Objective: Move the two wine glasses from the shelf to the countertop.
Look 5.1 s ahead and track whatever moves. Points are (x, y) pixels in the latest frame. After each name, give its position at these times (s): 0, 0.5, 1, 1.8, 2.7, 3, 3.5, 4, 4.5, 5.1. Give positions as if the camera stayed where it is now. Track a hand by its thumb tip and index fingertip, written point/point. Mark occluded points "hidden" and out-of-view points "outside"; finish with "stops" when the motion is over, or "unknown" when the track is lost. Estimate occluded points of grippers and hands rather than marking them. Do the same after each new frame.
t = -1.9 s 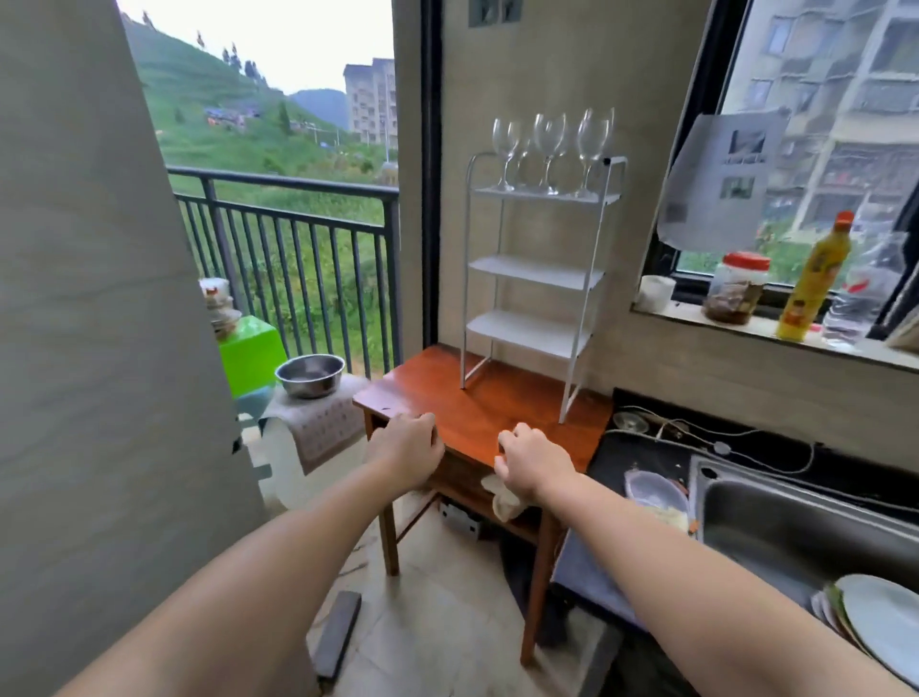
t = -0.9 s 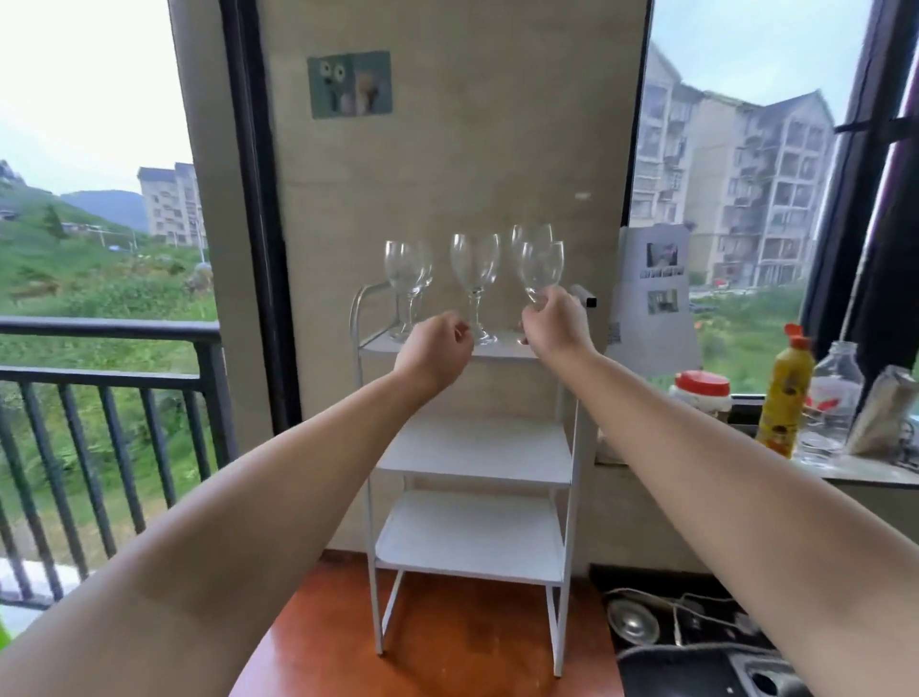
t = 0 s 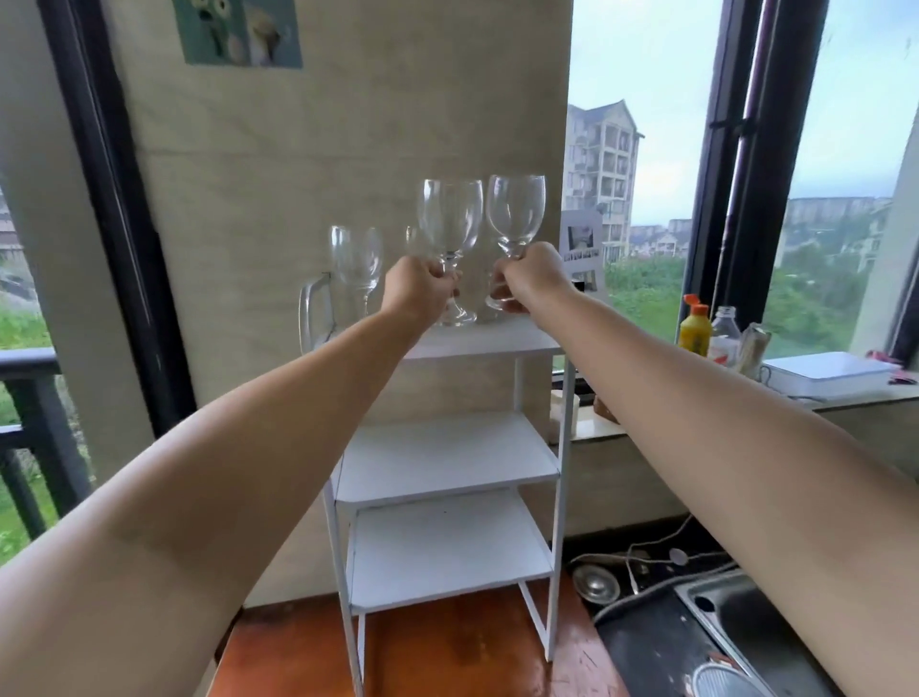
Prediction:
medium clear wine glass: (451, 240) (550, 238) outside hidden hidden hidden hidden hidden hidden hidden
slim clear wine glass: (514, 230) (657, 218) outside hidden hidden hidden hidden hidden hidden hidden
left hand: (454, 272)/(455, 294) (559, 283)/(559, 312) outside unknown
right hand: (506, 269)/(501, 273) (641, 262)/(625, 273) outside unknown

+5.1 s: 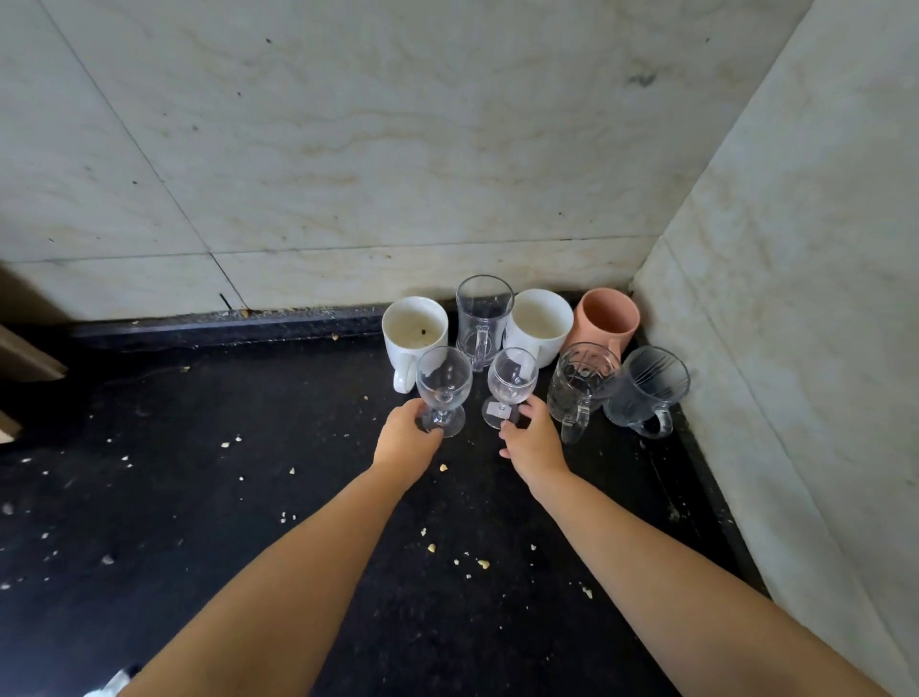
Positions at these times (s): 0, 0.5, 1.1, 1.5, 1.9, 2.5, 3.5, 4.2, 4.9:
left hand: (437, 429)/(439, 420) (412, 463)/(400, 443) (284, 620)/(274, 596) outside unknown
right hand: (505, 421)/(522, 394) (518, 493)/(524, 454) (439, 549)/(420, 518) outside unknown

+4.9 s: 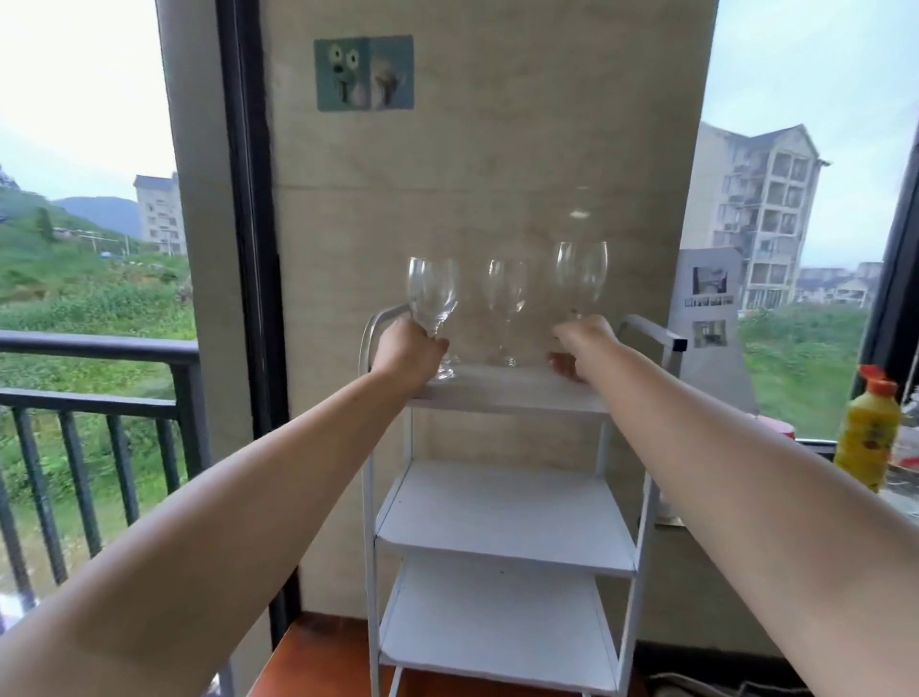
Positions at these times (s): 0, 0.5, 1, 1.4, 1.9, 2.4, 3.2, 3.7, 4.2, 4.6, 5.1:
small clear wine glass: (432, 306) (437, 295) (436, 301) (413, 402) outside hidden hidden hidden hidden hidden hidden
large clear wine glass: (580, 292) (581, 285) (584, 273) (620, 380) outside hidden hidden hidden hidden hidden hidden
left hand: (439, 343)/(431, 358) (439, 325)/(445, 338) (446, 341)/(458, 362) (430, 449)/(451, 469) outside unknown
right hand: (557, 334)/(553, 327) (570, 329)/(555, 328) (558, 315)/(538, 329) (589, 430)/(565, 458) outside unknown

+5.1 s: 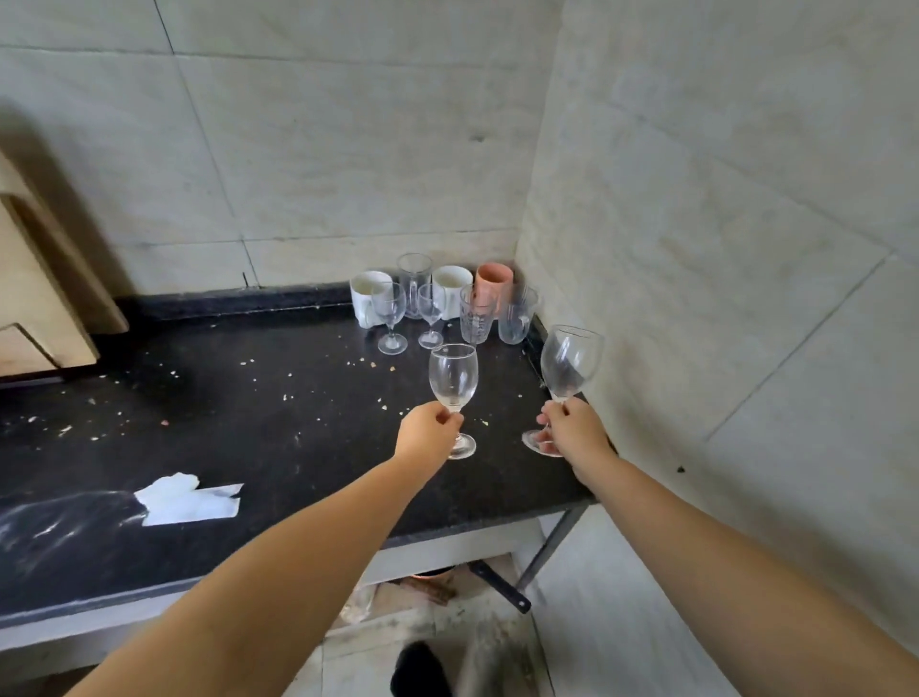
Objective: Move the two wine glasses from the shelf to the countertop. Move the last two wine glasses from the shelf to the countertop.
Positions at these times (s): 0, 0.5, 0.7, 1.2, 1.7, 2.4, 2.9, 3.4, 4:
small clear wine glass: (454, 389) (470, 332) (474, 332) (482, 340) (483, 339) (483, 339) (483, 339) hidden hidden
large clear wine glass: (566, 378) (533, 331) (529, 327) (532, 335) (532, 332) (532, 332) (532, 332) hidden hidden
left hand: (456, 415)/(453, 431) (470, 359)/(474, 364) (479, 357)/(483, 355) (481, 362)/(482, 361) (470, 365)/(464, 357) (424, 350)/(421, 350) (340, 470)/(331, 467) outside unknown
right hand: (550, 405)/(544, 408) (520, 354)/(513, 361) (515, 349)/(511, 348) (519, 360)/(517, 356) (528, 371)/(533, 358) (498, 363)/(491, 358) (415, 431)/(401, 420) outside unknown

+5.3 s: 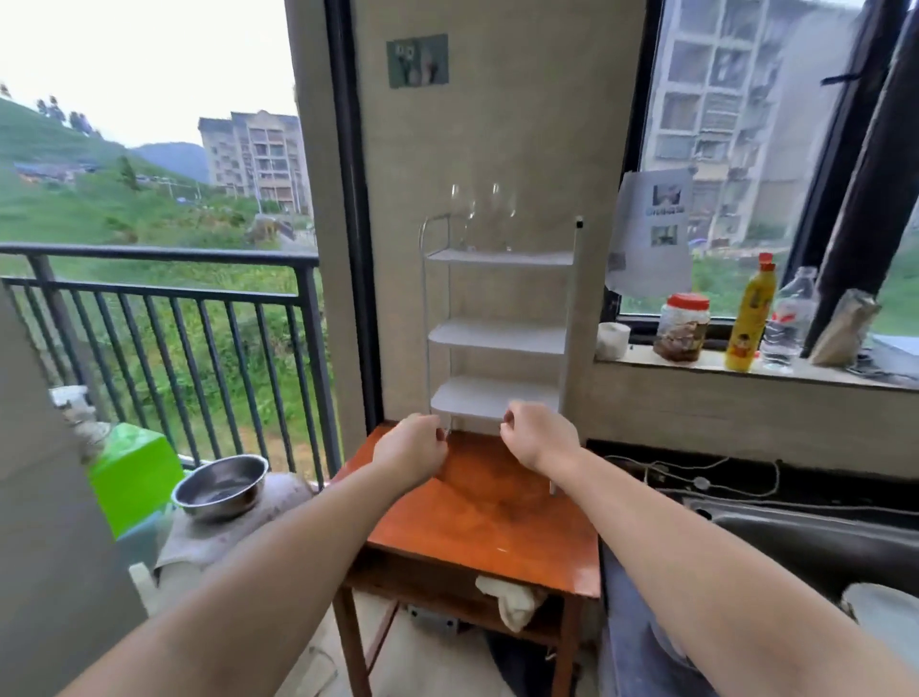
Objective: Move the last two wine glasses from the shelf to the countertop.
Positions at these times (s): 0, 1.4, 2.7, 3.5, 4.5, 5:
small clear wine glass: (462, 213) (465, 208) (423, 287) outside hidden hidden
small clear wine glass: (504, 213) (500, 207) (506, 283) outside hidden hidden
left hand: (436, 437)/(439, 444) (470, 237)/(469, 236) (440, 316)/(445, 325) outside unknown
right hand: (508, 419)/(508, 423) (504, 229)/(501, 228) (516, 305)/(505, 313) outside unknown

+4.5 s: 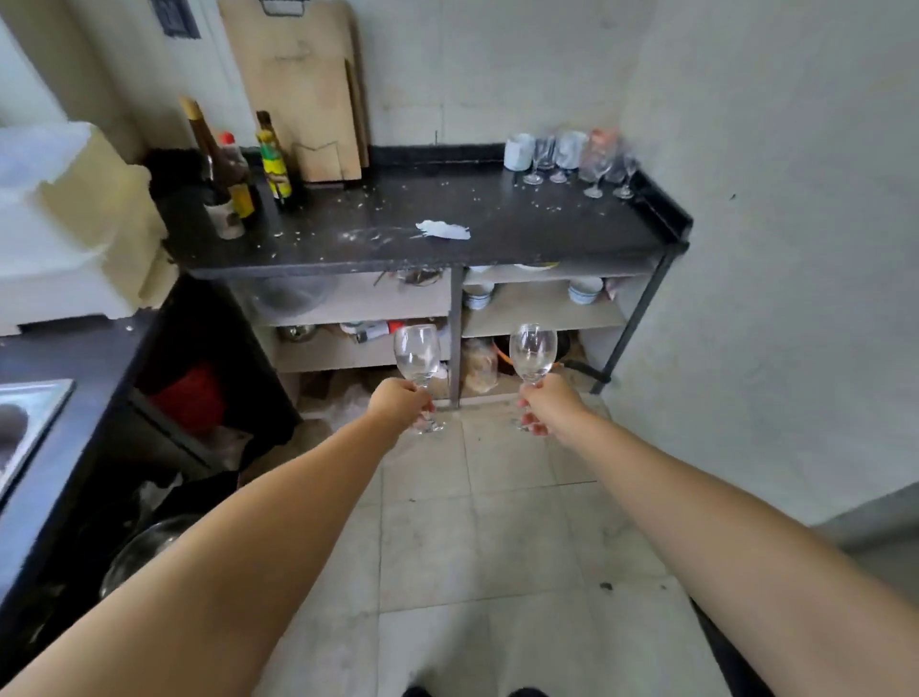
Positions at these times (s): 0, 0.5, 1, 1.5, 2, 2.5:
small clear wine glass: (419, 369) (526, 272) (538, 210) (528, 168) (532, 176) (533, 183)
small clear wine glass: (531, 368) (611, 271) (606, 206) (579, 171) (565, 180) (561, 183)
left hand: (423, 402)/(430, 412) (528, 294)/(532, 298) (540, 230)/(548, 231) (534, 179)/(535, 183) (540, 183)/(541, 184) (535, 189)/(536, 190)
right hand: (525, 388)/(518, 391) (604, 287)/(598, 291) (601, 219)/(597, 222) (574, 181)/(570, 182) (559, 186)/(554, 187) (554, 188)/(553, 187)

